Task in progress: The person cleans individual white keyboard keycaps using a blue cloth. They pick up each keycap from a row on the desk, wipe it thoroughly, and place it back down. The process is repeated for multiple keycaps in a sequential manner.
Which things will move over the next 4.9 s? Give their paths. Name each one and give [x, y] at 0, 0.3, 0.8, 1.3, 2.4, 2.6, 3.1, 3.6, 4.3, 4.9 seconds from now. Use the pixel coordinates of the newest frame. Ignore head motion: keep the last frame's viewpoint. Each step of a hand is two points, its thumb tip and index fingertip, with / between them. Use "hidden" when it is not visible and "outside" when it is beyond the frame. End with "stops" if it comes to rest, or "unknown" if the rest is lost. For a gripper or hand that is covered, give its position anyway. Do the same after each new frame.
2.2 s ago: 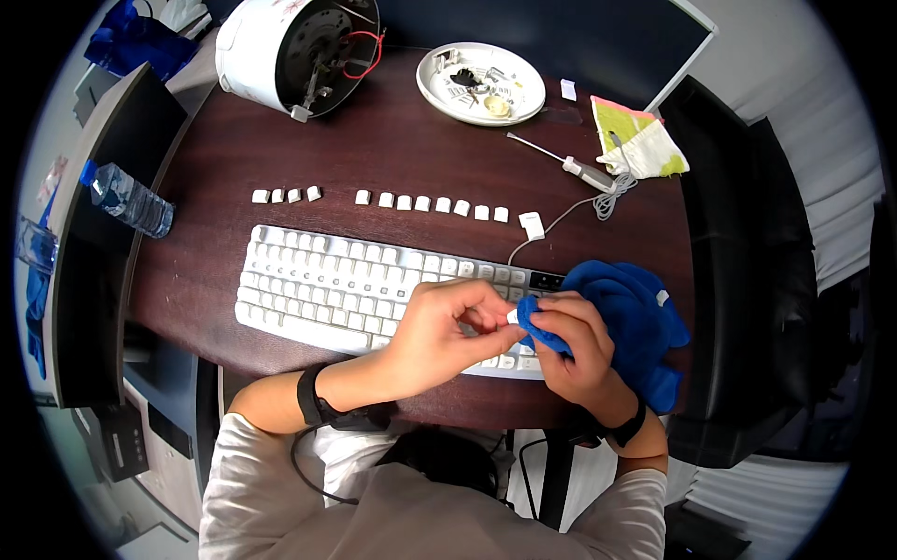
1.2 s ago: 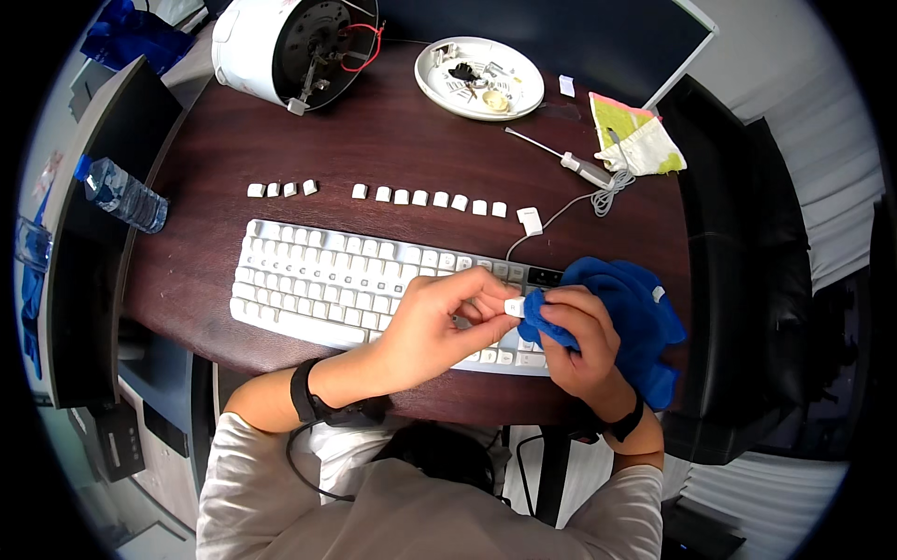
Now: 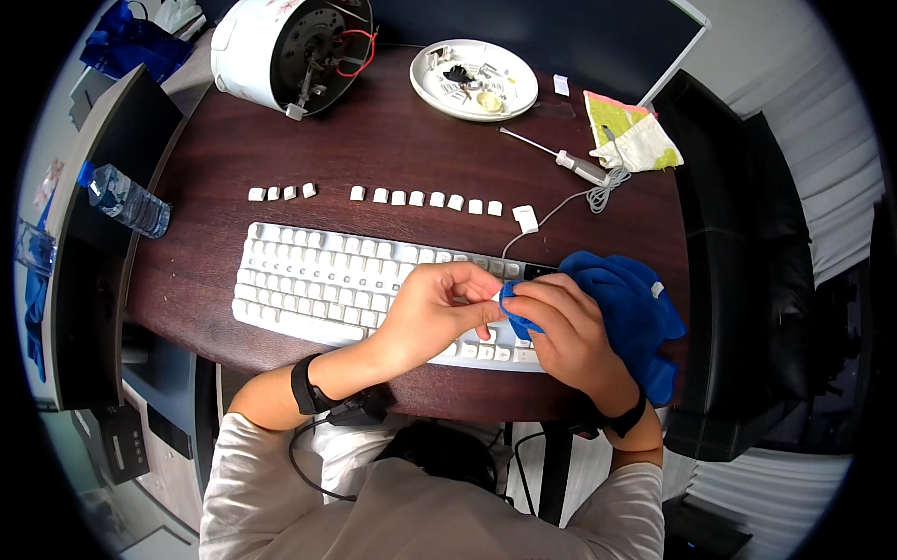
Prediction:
white keycap: [498, 297] [494, 299] [485, 268] [504, 289] [495, 277] [495, 278] [496, 301] [496, 303] [495, 306] [491, 312]
left hand: [501, 311]/[505, 299] [497, 313]/[501, 301] [488, 282]/[487, 266] [497, 306]/[507, 283] [493, 287]/[492, 277] [496, 293]/[499, 277] [497, 315]/[501, 301] [498, 319]/[498, 304] [499, 318]/[497, 307] [493, 324]/[493, 312]
right hand: [525, 318]/[513, 298] [521, 320]/[508, 303] [530, 324]/[512, 308] [546, 310]/[532, 289] [545, 318]/[526, 296] [544, 316]/[526, 293] [530, 326]/[515, 303] [531, 324]/[514, 306] [531, 330]/[511, 309] [527, 329]/[503, 312]

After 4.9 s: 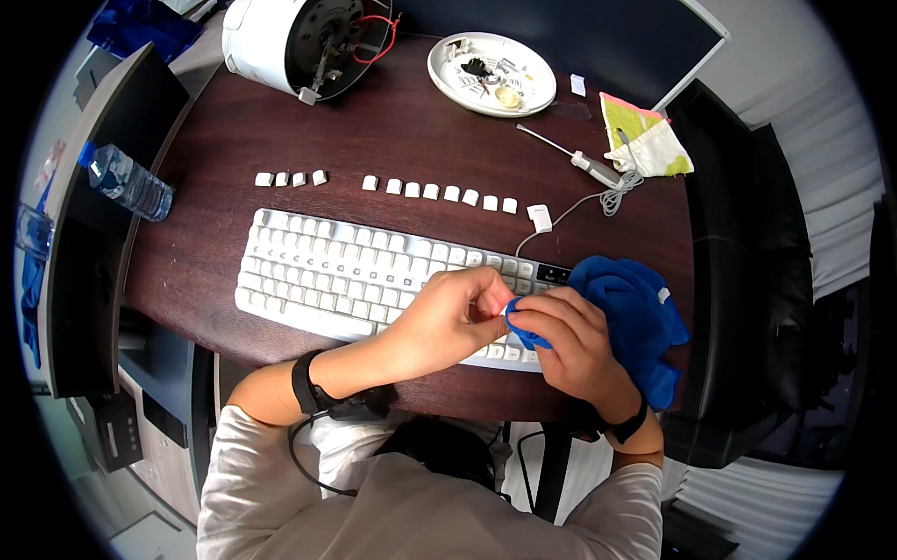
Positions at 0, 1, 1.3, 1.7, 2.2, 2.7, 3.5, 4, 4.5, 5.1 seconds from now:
white keycap: [505, 311] [512, 305] [509, 303] [513, 303] [525, 297] [524, 288] [527, 303] [524, 303] [513, 288] [521, 311]
left hand: [505, 324]/[507, 312] [511, 320]/[518, 305] [509, 315]/[513, 302] [513, 316]/[517, 305] [516, 312]/[526, 286] [518, 300]/[533, 281] [523, 321]/[539, 289] [516, 320]/[532, 287] [514, 308]/[523, 275] [513, 329]/[529, 287]
right hand: [538, 330]/[518, 312] [548, 325]/[536, 306] [543, 328]/[529, 308] [553, 328]/[534, 304] [550, 318]/[553, 296] [545, 328]/[542, 313] [543, 320]/[550, 298] [548, 317]/[548, 291] [548, 318]/[554, 289] [543, 337]/[551, 310]

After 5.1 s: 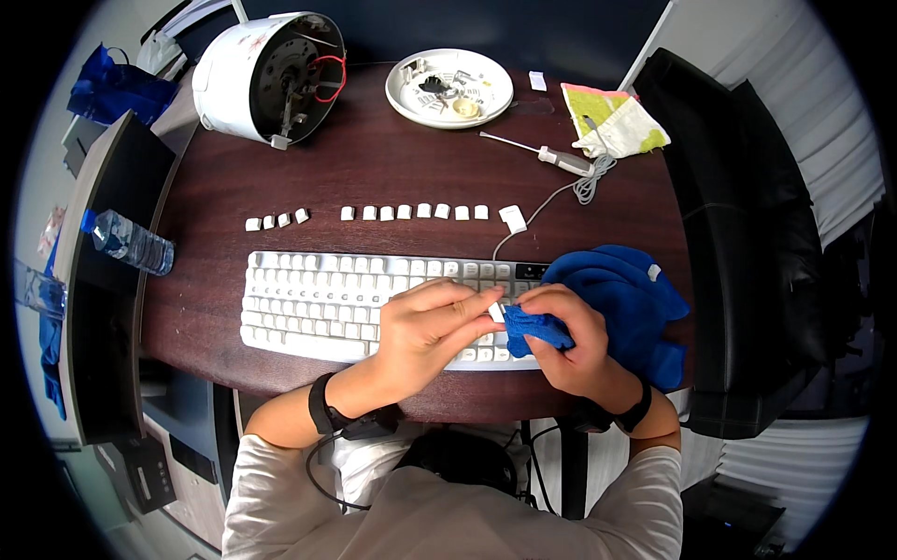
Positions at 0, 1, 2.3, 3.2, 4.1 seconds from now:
white keycap: [496, 312] [491, 297] [324, 216] [326, 211] hidden
white keycap: [348, 213] [348, 213] [348, 213] [348, 213] [378, 216]
left hand: [493, 331]/[499, 287] [492, 311]/[495, 281] [319, 224]/[314, 209] [324, 217]/[325, 203] [372, 233]/[368, 210]
right hand: [524, 334]/[523, 306] [554, 319]/[576, 291] unknown

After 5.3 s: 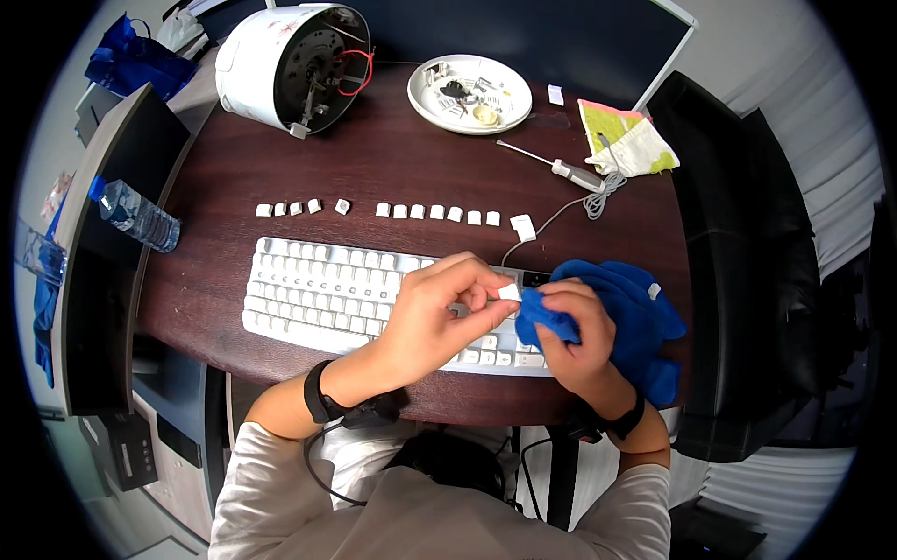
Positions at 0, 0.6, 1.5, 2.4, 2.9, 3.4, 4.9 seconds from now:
left hand: [505, 310]/[502, 290] [509, 316]/[518, 293] [503, 310]/[508, 295] [511, 310]/[518, 288] [511, 314]/[522, 301] [507, 306]/[509, 297] [511, 315]/[511, 305]

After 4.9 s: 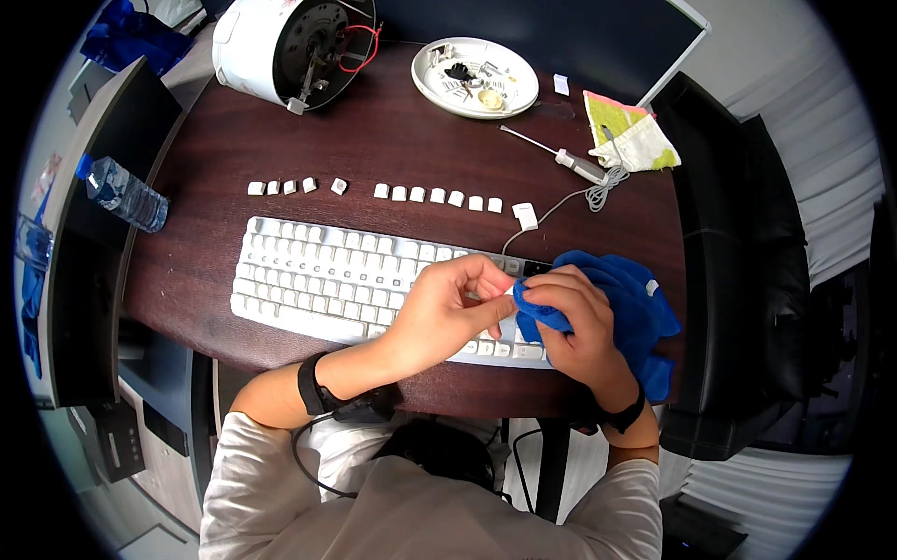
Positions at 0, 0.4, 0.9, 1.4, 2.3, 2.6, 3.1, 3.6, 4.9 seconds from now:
white keycap: [510, 291] [515, 280] [519, 288] [519, 292] [519, 292] [521, 293] [520, 286] [393, 192] [359, 188]
left hand: [513, 306]/[513, 295] [512, 294]/[516, 275] [515, 303]/[524, 280] [514, 306]/[525, 284] [513, 306]/[526, 282] [514, 307]/[528, 285] [513, 301]/[529, 277] [395, 192]/[411, 184] [360, 178]/[367, 172]
right hand: [538, 312]/[532, 291] [541, 307]/[543, 286] [533, 309]/[539, 291] [536, 310]/[540, 290] [538, 313]/[544, 296] [538, 311]/[546, 295] [537, 324]/[541, 309] [567, 304]/[583, 285] unknown

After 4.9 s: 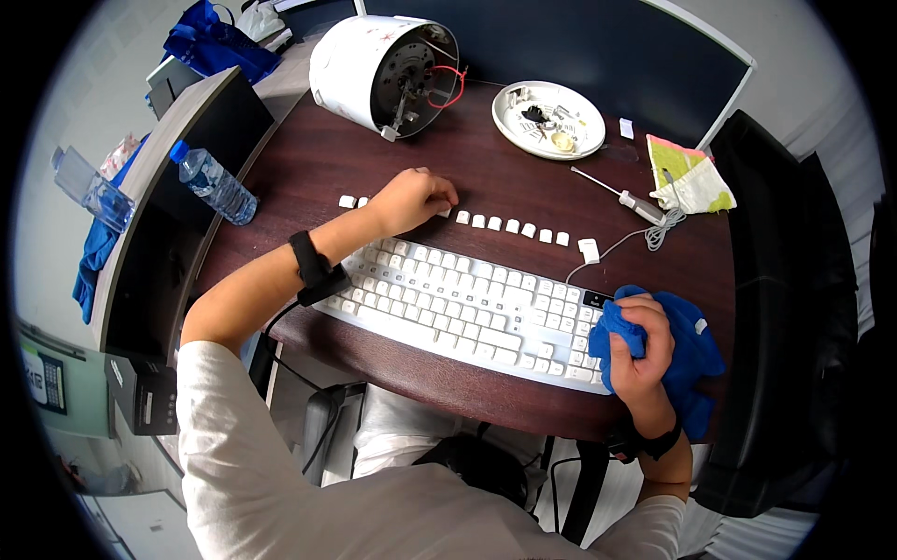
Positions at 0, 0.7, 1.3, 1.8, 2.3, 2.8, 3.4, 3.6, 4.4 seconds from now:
blue cloth: hidden [668, 341] [667, 340] [668, 340] [671, 337] [666, 328] [656, 325] stops
white keycap: [462, 217] [462, 217] [462, 217] [463, 217] [566, 315] [582, 300] [574, 307] stops
left hand: [445, 203]/[451, 198] [430, 200]/[440, 189] [417, 210]/[421, 196] [455, 219]/[455, 208] [546, 330]/[553, 310] [571, 321]/[583, 296] [567, 325]/[580, 304] [568, 330]/[579, 312] [568, 326]/[578, 311]

